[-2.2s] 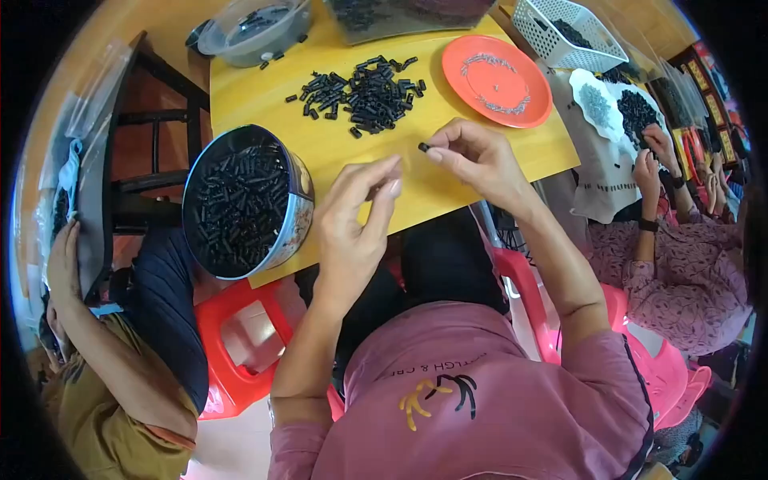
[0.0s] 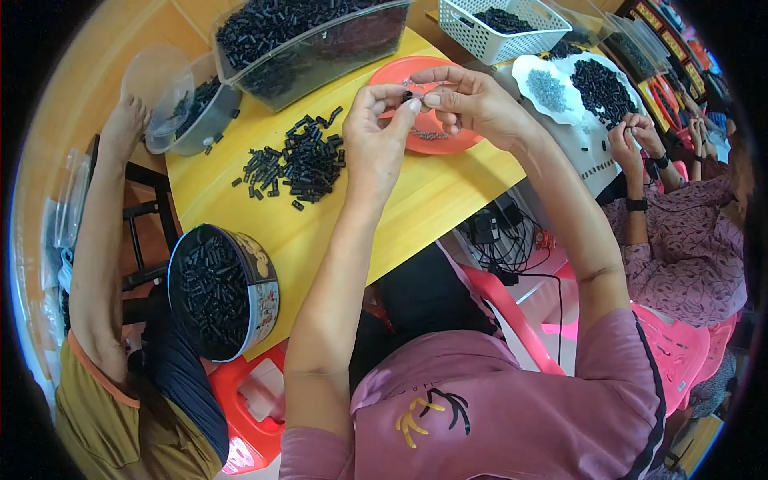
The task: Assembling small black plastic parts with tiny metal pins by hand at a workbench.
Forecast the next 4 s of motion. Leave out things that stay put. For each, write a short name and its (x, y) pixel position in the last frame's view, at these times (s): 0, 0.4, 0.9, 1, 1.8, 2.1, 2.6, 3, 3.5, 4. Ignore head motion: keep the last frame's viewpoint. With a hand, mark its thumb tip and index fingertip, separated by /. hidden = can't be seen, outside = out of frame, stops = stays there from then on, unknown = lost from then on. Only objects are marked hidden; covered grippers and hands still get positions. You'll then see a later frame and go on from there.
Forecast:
black plastic tube part: (408, 95) (416, 88) (417, 97) (419, 105) (410, 205) (351, 244) (338, 244) stops
left hand: (410, 101)/(399, 91) (421, 92)/(414, 82) (420, 105)/(415, 95) (422, 113)/(419, 103) (416, 210)/(411, 204) (356, 251)/(353, 241) (343, 251)/(338, 242) unknown
right hand: (430, 99)/(416, 83) (431, 93)/(423, 75) (433, 91)/(426, 77) (435, 99)/(425, 87) (415, 199)/(410, 193) (361, 205)/(363, 198) (331, 197)/(327, 188) (336, 196)/(335, 186) (309, 203)/(309, 191) (339, 193)/(336, 183)

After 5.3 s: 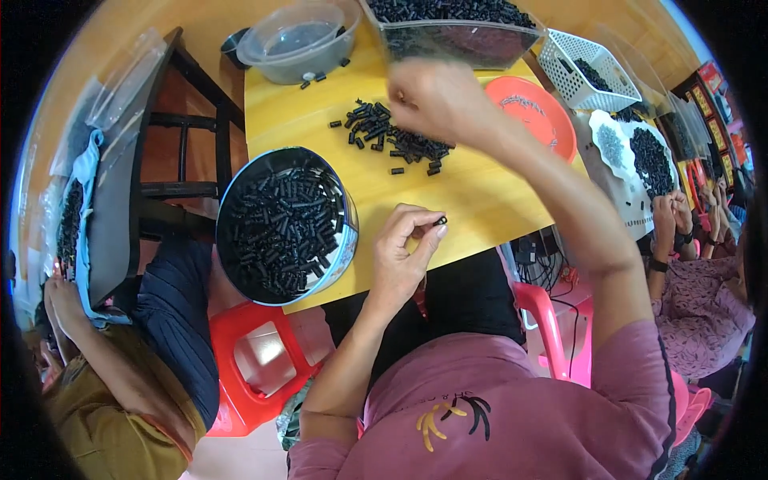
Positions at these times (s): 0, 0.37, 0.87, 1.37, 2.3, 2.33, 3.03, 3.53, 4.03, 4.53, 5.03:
black plastic cylinder: hidden hidden hidden (438, 178) (410, 201) stops
right hand: (396, 98)/(403, 91) outside (457, 175)/(451, 165) (443, 183)/(444, 173) (442, 182)/(442, 173) (441, 183)/(441, 175) (434, 173)/(427, 159) (440, 170)/(435, 161) (430, 166)/(434, 160) outside (459, 146)/(457, 139)

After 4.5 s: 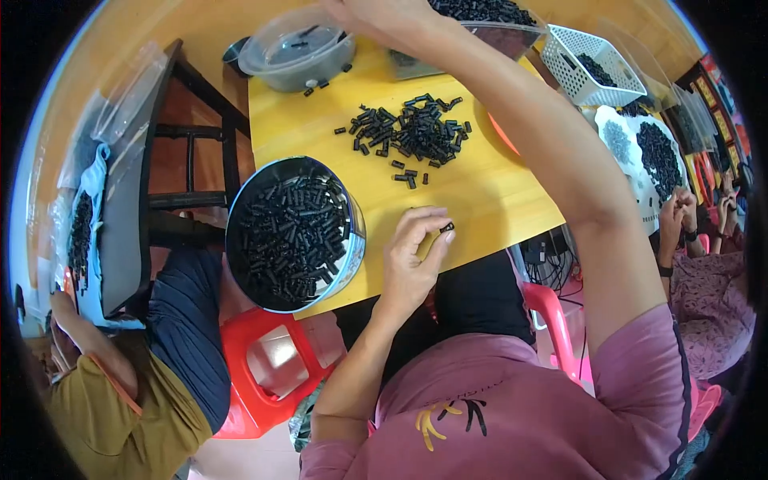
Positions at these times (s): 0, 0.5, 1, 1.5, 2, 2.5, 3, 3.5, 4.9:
black plastic tube part: (448, 227) (447, 226) (447, 227) (436, 220) (443, 223) (452, 231) (454, 233) (454, 236) (472, 227)
small black plastic insert: hidden hidden hidden (453, 182) (451, 216) (456, 226) (464, 228) hidden (482, 223)
left hand: (450, 234)/(446, 223) (449, 233)/(445, 221) (449, 235)/(447, 222) (440, 229)/(437, 217) (442, 232)/(442, 221) (447, 237)/(446, 229) (453, 244)/(451, 233) (449, 242)/(447, 235) (471, 235)/(466, 224)
right hand: outside (460, 149)/(458, 141) (436, 173)/(433, 162) (458, 192)/(450, 179) (456, 224)/(450, 214) (458, 231)/(458, 223) (469, 236)/(467, 226) (462, 229)/(467, 230) (496, 204)/(481, 227)

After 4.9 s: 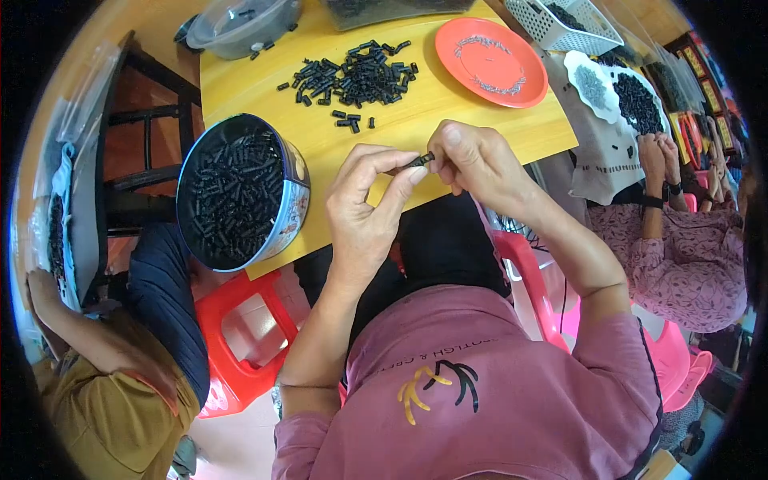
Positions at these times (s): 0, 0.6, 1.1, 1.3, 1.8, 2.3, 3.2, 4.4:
black plastic tube part: (418, 162) (429, 192) (405, 193) (409, 191) (416, 195) (422, 183) (423, 299) (439, 272)
black plastic cylinder: (359, 154) (359, 154) (359, 154) (359, 154) (359, 154) (359, 154) (323, 227) (385, 137)
left hand: (419, 172)/(410, 160) (429, 201)/(423, 185) (403, 204)/(404, 187) (406, 204)/(408, 186) (408, 202)/(411, 191) (411, 192)/(413, 181) (419, 302)/(425, 294) (431, 277)/(436, 269)
right hand: (438, 133)/(432, 164) (442, 177)/(422, 194) (420, 181)/(412, 201) (423, 177)/(412, 198) (426, 181)/(407, 188) (442, 171)/(406, 188) (341, 227)/(326, 223) (390, 143)/(391, 132)

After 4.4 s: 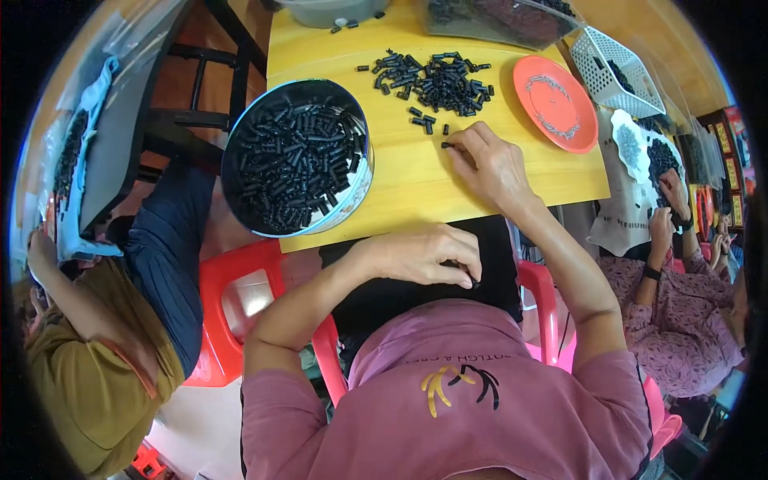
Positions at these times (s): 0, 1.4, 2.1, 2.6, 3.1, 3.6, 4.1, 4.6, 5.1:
black plastic cylinder: (446, 145) (455, 134) (457, 130) (458, 132) (457, 138) stops
left hand: (469, 287)/(473, 280) (452, 186)/(456, 175) (454, 184)/(457, 176) (452, 183)/(456, 177) (452, 189)/(457, 182) outside outside outside outside
right hand: (454, 152)/(458, 143) (462, 139)/(468, 134) (461, 137)/(468, 130) (461, 140)/(469, 133) (461, 144)/(468, 138) stops

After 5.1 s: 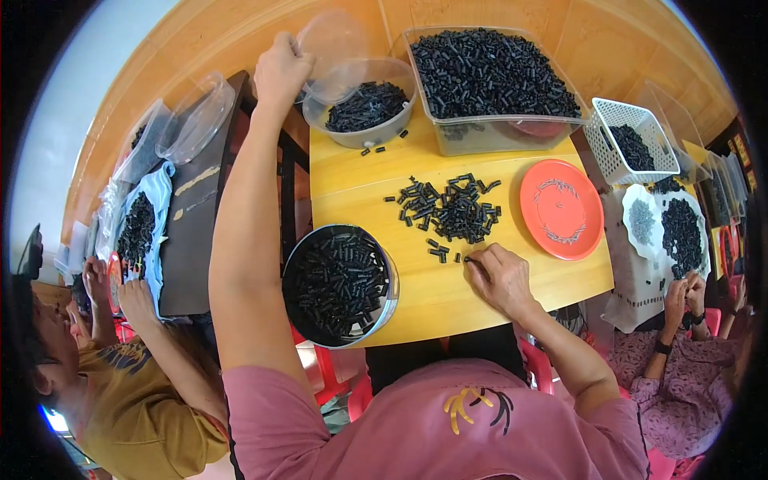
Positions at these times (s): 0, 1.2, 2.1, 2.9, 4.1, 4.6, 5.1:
clear round plastic lid: (331, 54) (310, 161) (321, 178) (326, 184) stops
black plastic cylinder: (467, 259) (466, 258) (467, 258) (470, 256) (470, 256) (462, 266) (437, 301)
left hand: (304, 52)/(292, 51) (270, 152)/(268, 156) (277, 177)/(281, 185) (437, 275)/(443, 254) (470, 303)/(483, 293) (447, 287)/(461, 276) (429, 283)/(450, 278)
right hand: (472, 265)/(477, 258) (472, 261)/(475, 254) (473, 261)/(476, 255) (502, 264)/(508, 253) (485, 270)/(485, 257) (469, 274)/(470, 265) (439, 256)/(445, 236)

